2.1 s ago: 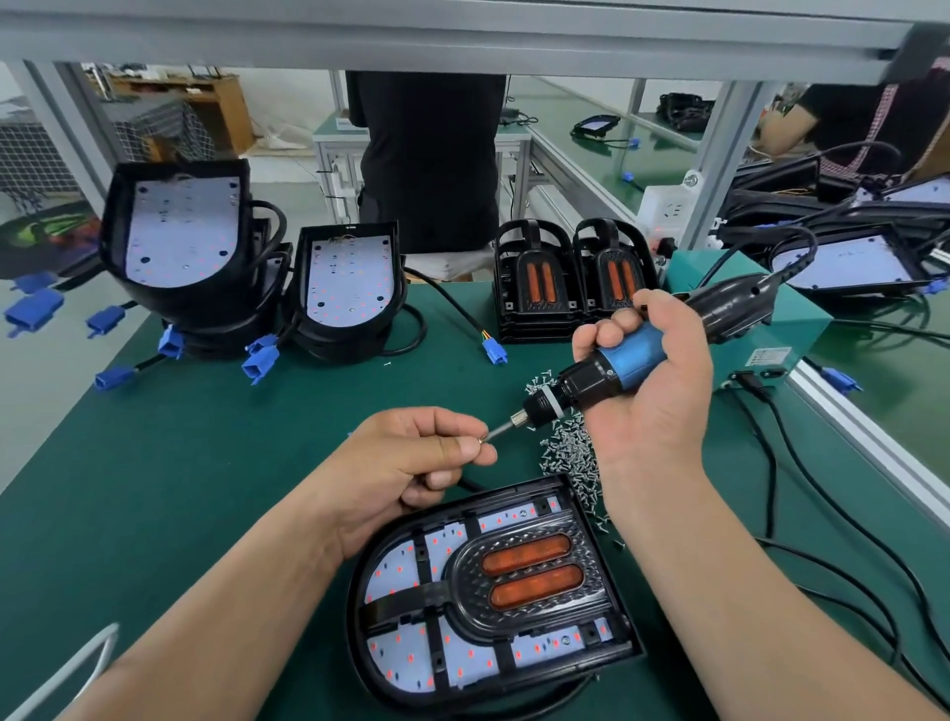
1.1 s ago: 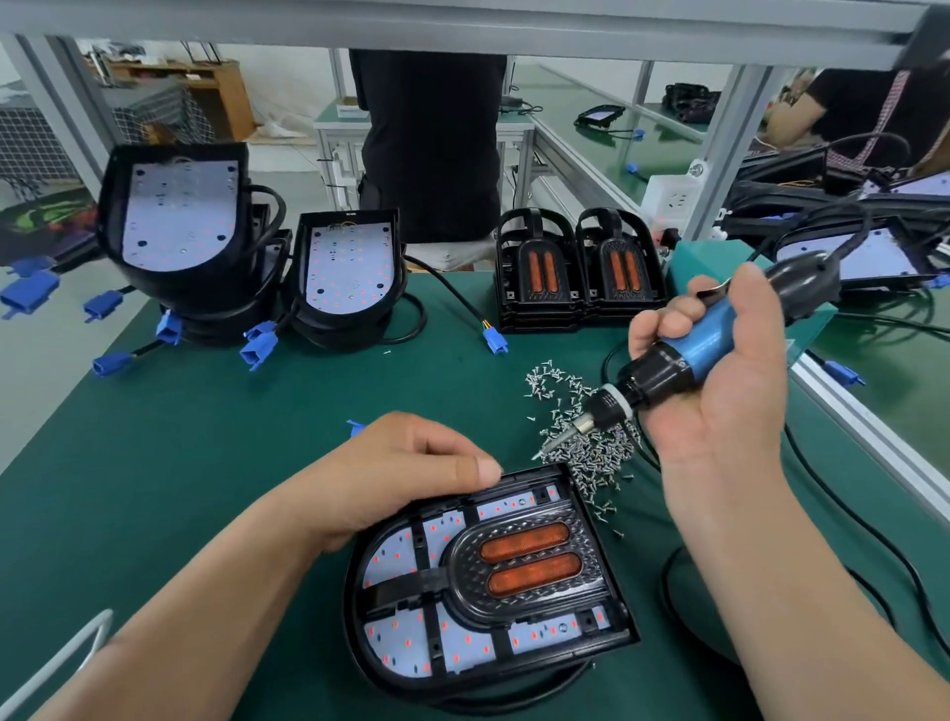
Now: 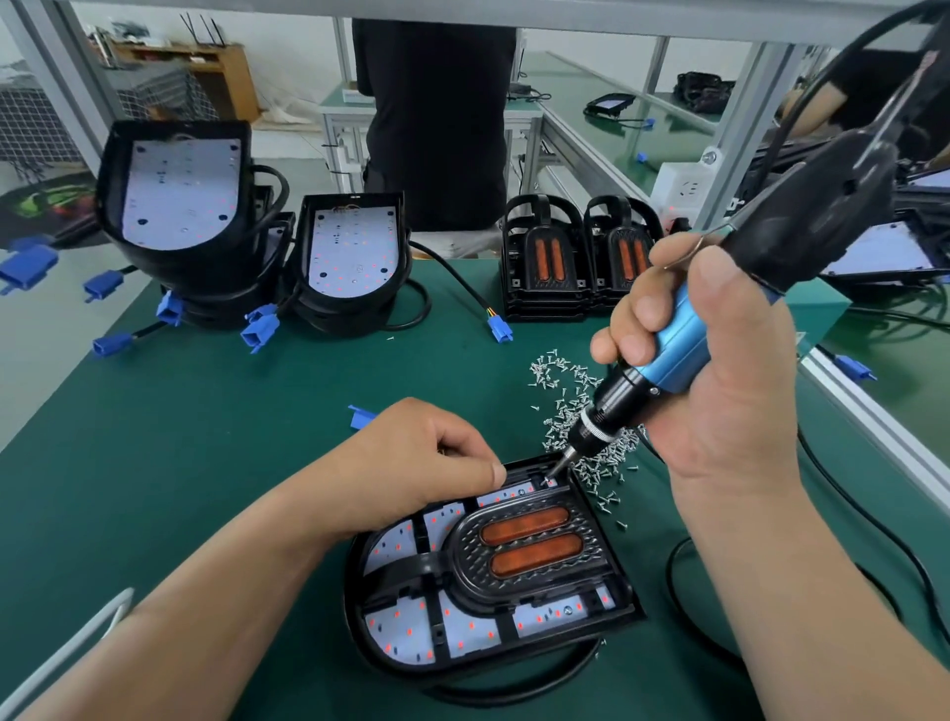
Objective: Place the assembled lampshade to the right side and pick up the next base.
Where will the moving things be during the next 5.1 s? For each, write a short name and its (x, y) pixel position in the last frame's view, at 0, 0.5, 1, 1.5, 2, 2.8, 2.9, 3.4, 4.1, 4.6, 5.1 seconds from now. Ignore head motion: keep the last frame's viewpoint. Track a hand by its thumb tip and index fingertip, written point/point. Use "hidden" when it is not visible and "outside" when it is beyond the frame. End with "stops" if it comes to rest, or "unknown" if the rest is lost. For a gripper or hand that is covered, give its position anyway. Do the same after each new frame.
blue and black electric screwdriver: (690, 334) (643, 333) (632, 321) (687, 327) (656, 338) (647, 331) (647, 331) (639, 336) (635, 340) (640, 339) (571, 350)
small silver screw: hidden hidden hidden hidden hidden (480, 424) (481, 424) (485, 436) (485, 435) (471, 448) (434, 521)
left hand: (502, 472)/(496, 484) (502, 482)/(483, 496) (506, 480)/(487, 496) (482, 430)/(494, 452) (462, 403)/(467, 420) (475, 439)/(495, 428) (477, 440)/(497, 428) (478, 448)/(494, 436) (473, 441)/(487, 427) (442, 446)/(453, 462) (428, 497)/(438, 504)
right hand: (678, 262)/(651, 266) (601, 278)/(589, 280) (580, 307)/(578, 292) (697, 254)/(686, 260) (658, 275)/(653, 288) (650, 269)/(647, 279) (650, 269)/(647, 280) (639, 270)/(638, 281) (660, 269)/(642, 295) (662, 267)/(642, 292) (547, 281)/(544, 292)

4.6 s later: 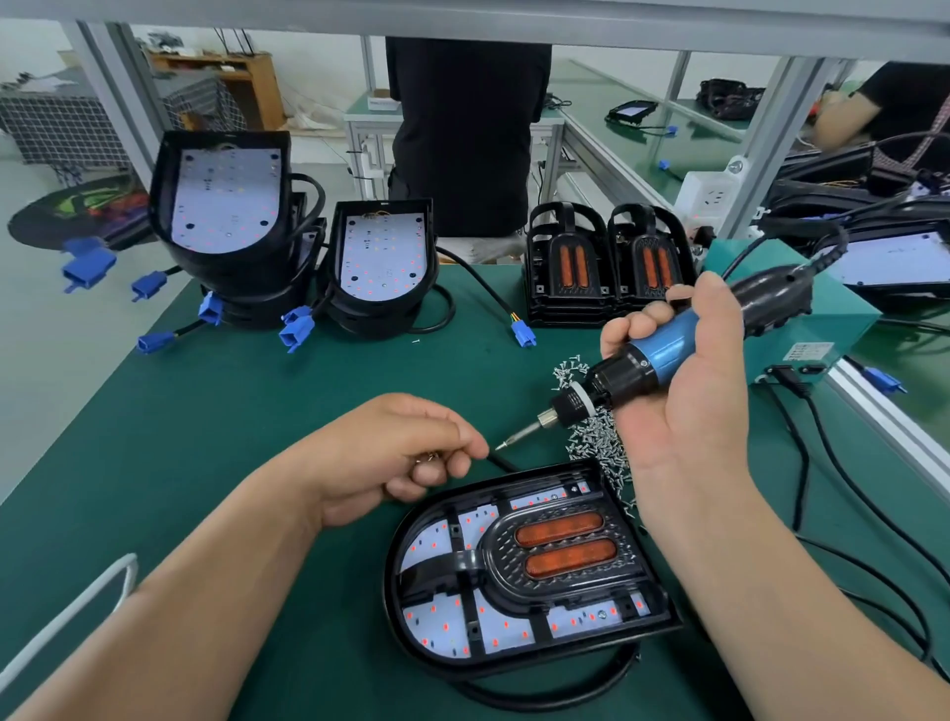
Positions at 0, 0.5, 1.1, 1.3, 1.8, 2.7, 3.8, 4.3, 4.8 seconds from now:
blue and black electric screwdriver: (668, 346) (604, 355) (575, 369) (562, 375) (537, 372) (665, 343) (675, 334) (663, 337) (650, 339)
small silver screw: (497, 449) (467, 517) (451, 529) (441, 533) hidden hidden hidden hidden hidden
left hand: (469, 447)/(480, 462) (457, 495)/(464, 503) (459, 494)/(462, 503) (462, 491)/(462, 505) (465, 491)/(452, 510) (473, 396)/(480, 415) (489, 444)/(504, 428) (489, 451)/(504, 438) (484, 453)/(494, 435)
right hand: (691, 275)/(670, 300) (581, 288)/(577, 298) (559, 307)/(546, 302) (534, 320)/(516, 310) (478, 369)/(484, 348) (672, 277)/(666, 282) (684, 265)/(680, 275) (675, 271)/(670, 281) (679, 263)/(655, 293)

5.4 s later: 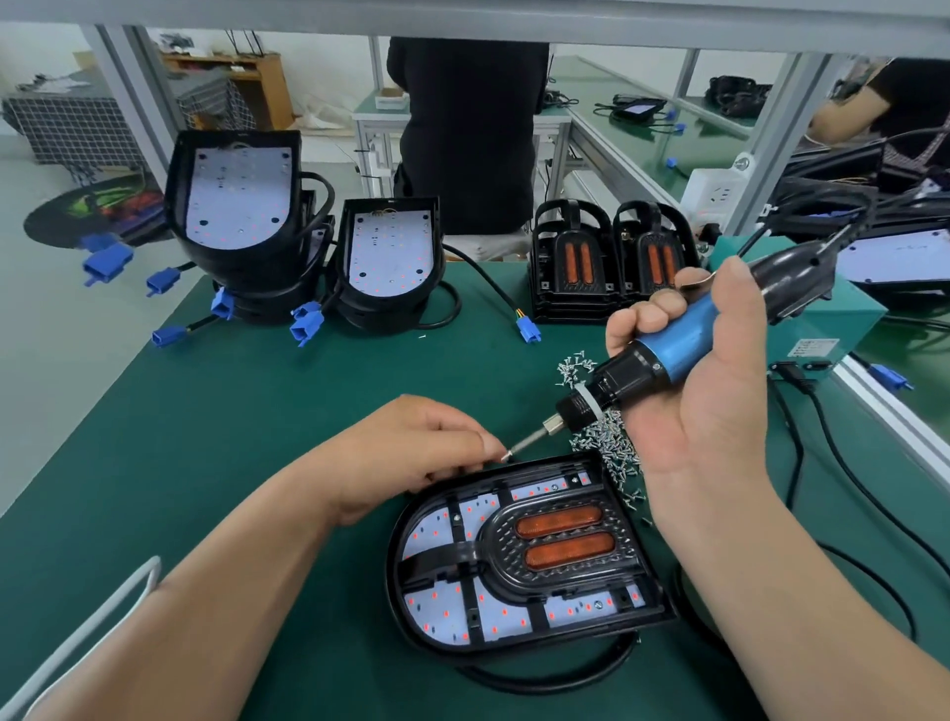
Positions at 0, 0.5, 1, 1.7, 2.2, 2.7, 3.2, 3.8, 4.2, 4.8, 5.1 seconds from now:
blue and black electric screwdriver: (683, 342) (607, 387) (596, 404) (565, 443) (565, 430) (660, 364) (691, 352) (665, 356) (670, 353) (675, 348) (676, 347)
black lamp assembly with orange reflectors: (525, 553) (519, 561) (515, 562) (514, 573) (517, 574) (531, 561) stops
small silver screw: (505, 458) (478, 606) (481, 604) (474, 620) (478, 623) stops
left hand: (496, 453)/(495, 469) (502, 477)/(502, 483) (504, 476)/(491, 497) (495, 482)/(474, 496) (497, 489)/(467, 498) (462, 435)/(498, 428) (476, 425)/(498, 430) (487, 416)/(500, 428) (491, 419)/(500, 429) (499, 443)/(512, 431) (502, 446)/(512, 434)
right hand: (713, 264)/(681, 285) (595, 322)/(564, 330) (555, 349)/(545, 346) (535, 429)/(500, 414) (544, 413)/(476, 376) (665, 295)/(637, 298) (718, 286)/(694, 306) (695, 298)/(665, 325) (701, 292)/(671, 319) (706, 286)/(676, 311) (708, 286)/(681, 309)

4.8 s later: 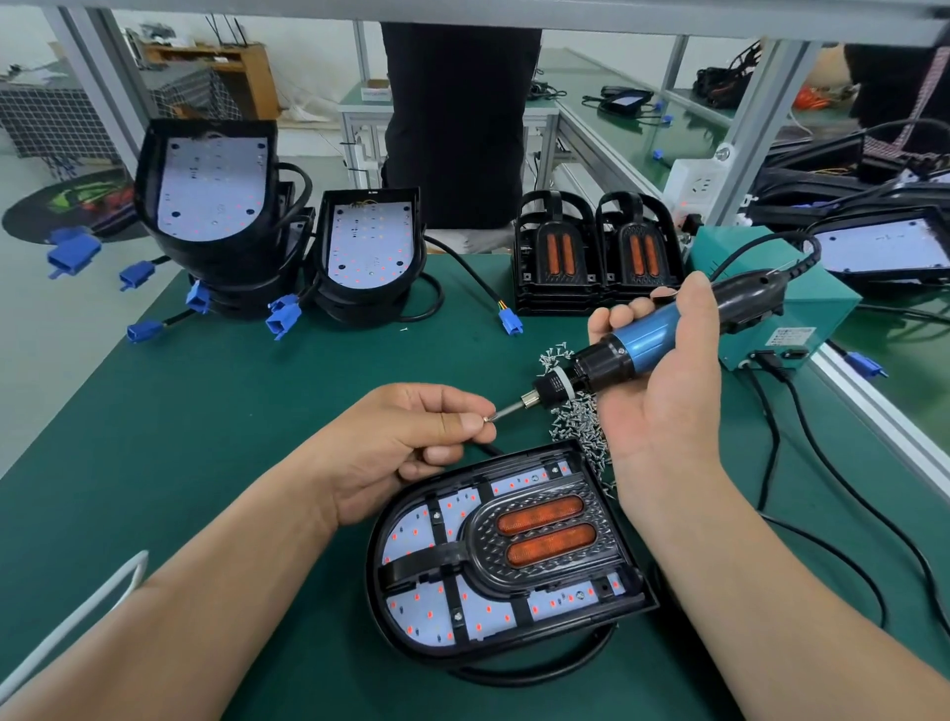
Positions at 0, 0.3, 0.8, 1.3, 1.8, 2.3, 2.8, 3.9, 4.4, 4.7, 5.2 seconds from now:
blue and black electric screwdriver: (650, 337) (651, 337) (646, 335) (637, 338) (659, 336) (747, 317) (790, 364) (782, 396) (779, 421) (781, 380) (783, 344)
small silver screw: (487, 421) (488, 422) (490, 422) (487, 425) (494, 423) (555, 457) (604, 541) (605, 581) stops
left hand: (477, 434)/(490, 422) (480, 437)/(490, 425) (481, 440)/(486, 422) (481, 443)/(485, 423) (472, 420)/(495, 433) (503, 473)/(509, 472) (500, 466)/(506, 467) stops
right hand: (679, 275)/(651, 300) (681, 274)/(656, 298) (682, 272)/(651, 291) (664, 277)/(642, 298) (691, 274)/(662, 299) (774, 238)/(735, 256) (810, 285)/(759, 291) (792, 337)/(700, 330) (769, 372)/(699, 372) unknown

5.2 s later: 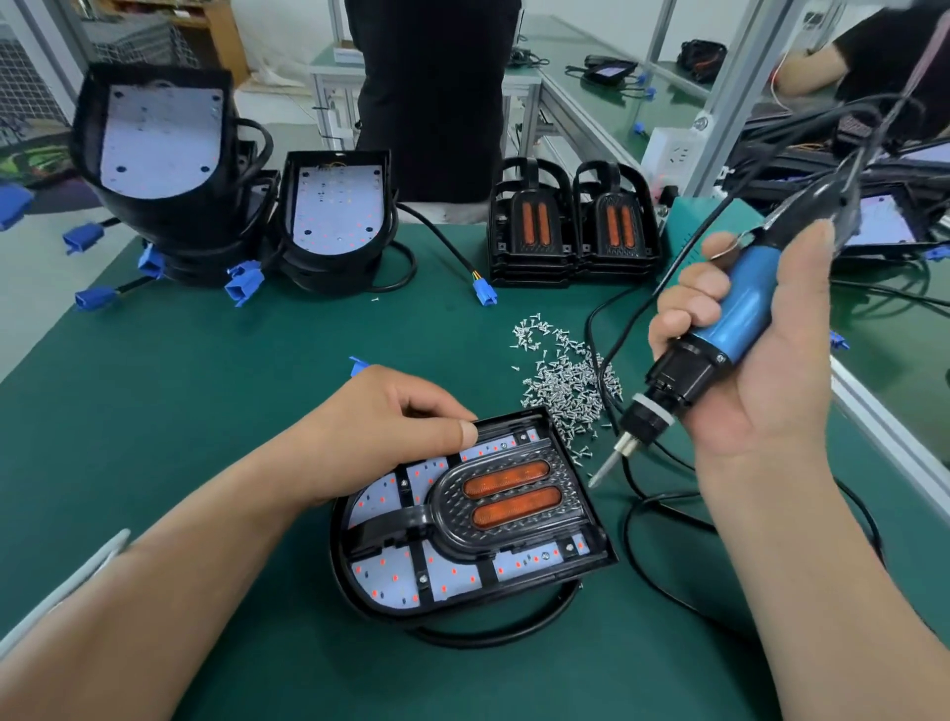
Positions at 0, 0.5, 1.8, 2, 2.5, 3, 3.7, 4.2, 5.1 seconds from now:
blue and black electric screwdriver: (745, 305) (794, 330) (733, 378) stops
black lamp assembly with orange reflectors: (469, 513) (462, 514) (462, 517) (464, 518) (470, 465) (485, 430) (418, 292) (488, 337) (725, 279)
left hand: (471, 431)/(479, 437) (473, 429)/(480, 434) (417, 400)/(424, 384) (418, 396)/(399, 401) (413, 395)/(392, 417) (464, 395)/(465, 419) (393, 286)/(401, 345) (448, 321)/(492, 346) (443, 342)/(463, 404)
right hand: (799, 226)/(710, 251) (802, 261)/(766, 300) (620, 366)/(610, 380) (547, 453)/(529, 398) (525, 399)/(519, 352) (545, 336)/(542, 321) (520, 345)/(519, 365) (626, 271)/(601, 282) (752, 284)/(770, 239)

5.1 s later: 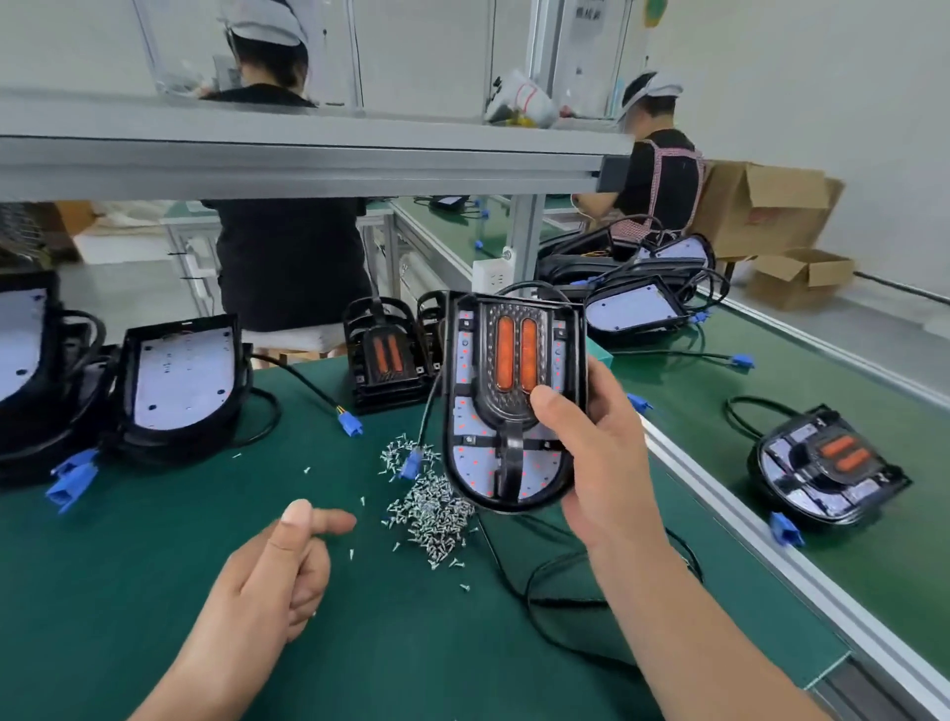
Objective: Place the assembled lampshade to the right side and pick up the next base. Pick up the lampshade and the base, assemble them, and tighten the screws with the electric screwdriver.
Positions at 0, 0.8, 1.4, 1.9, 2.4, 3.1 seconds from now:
black lamp assembly with orange reflectors: (514, 401) (907, 423) (919, 473) (821, 468) hidden hidden
left hand: (289, 507)/(332, 551) (297, 513)/(341, 522) (302, 512)/(345, 529) (303, 527)/(335, 538) (316, 534)/(340, 542) (307, 623)/(290, 602)
right hand: (537, 399)/(545, 360) (922, 421)/(942, 415) (943, 487)/(947, 497) (676, 473)/(666, 457) outside/(421, 697) (426, 611)/(434, 611)

